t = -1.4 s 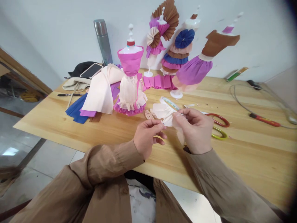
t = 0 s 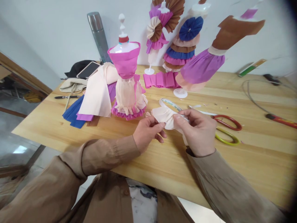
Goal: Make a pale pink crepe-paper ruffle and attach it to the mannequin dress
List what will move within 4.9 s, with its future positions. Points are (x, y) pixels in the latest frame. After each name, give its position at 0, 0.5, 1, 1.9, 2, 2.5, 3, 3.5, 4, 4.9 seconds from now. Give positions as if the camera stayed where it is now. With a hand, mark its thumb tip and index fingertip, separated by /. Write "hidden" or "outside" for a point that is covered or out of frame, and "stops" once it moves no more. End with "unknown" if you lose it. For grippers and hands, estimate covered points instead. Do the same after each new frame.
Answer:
pale pink crepe-paper strip: (167, 118) (167, 118) (167, 118) (167, 120) (167, 119) (171, 118) (169, 118) (172, 135) (173, 139) (178, 138)
thin white tape roll: (171, 108) (171, 109) (171, 108) (169, 110) (171, 110) (173, 109) (172, 109) (166, 118) (169, 124) (170, 122)
left hand: (172, 124)/(165, 125) (174, 123)/(165, 126) (176, 124)/(168, 125) (165, 120)/(159, 122) (166, 121)/(160, 124) (166, 121)/(159, 127) (168, 128)/(163, 136) (169, 125)/(168, 133) (169, 132)/(167, 140) (173, 131)/(174, 137)
right hand: (174, 116)/(176, 118) (175, 116)/(176, 118) (176, 117)/(177, 119) (172, 119)/(175, 121) (174, 118)/(176, 120) (177, 116)/(178, 118) (176, 116)/(178, 119) (170, 127)/(173, 128) unknown

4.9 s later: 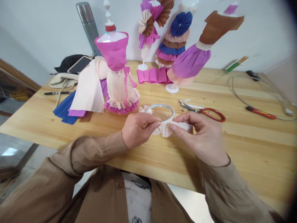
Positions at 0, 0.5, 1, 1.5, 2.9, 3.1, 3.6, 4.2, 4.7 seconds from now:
pale pink crepe-paper strip: (167, 129) (165, 128) (164, 128) (163, 126) (167, 133) (168, 134) (162, 112) (174, 110) (168, 115)
thin white tape roll: (160, 114) (158, 113) (158, 113) (159, 113) (161, 121) (162, 123) (158, 116) (153, 108) (152, 109)
left hand: (162, 122)/(163, 128) (162, 123)/(161, 126) (162, 123)/(159, 128) (161, 124)/(160, 127) (161, 131)/(159, 136) (161, 131)/(159, 136) (157, 116)/(156, 121) (156, 119)/(157, 120) (156, 120)/(155, 123)
right hand: (169, 123)/(174, 125) (169, 123)/(170, 127) (167, 123)/(168, 127) (167, 123)/(171, 128) (168, 135)/(163, 124) (171, 137)/(165, 123) (177, 122)/(174, 126) (165, 123)/(164, 125) (186, 116)/(189, 105)

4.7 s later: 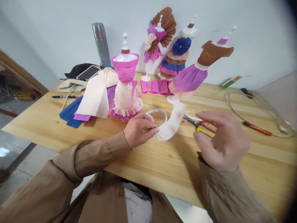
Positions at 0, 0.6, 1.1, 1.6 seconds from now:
pale pink crepe-paper strip: (170, 125) (160, 132) (161, 136) (164, 136)
right hand: (187, 127)/(190, 117) (166, 128)/(166, 128) (165, 130)/(166, 133) (162, 131)/(164, 136)

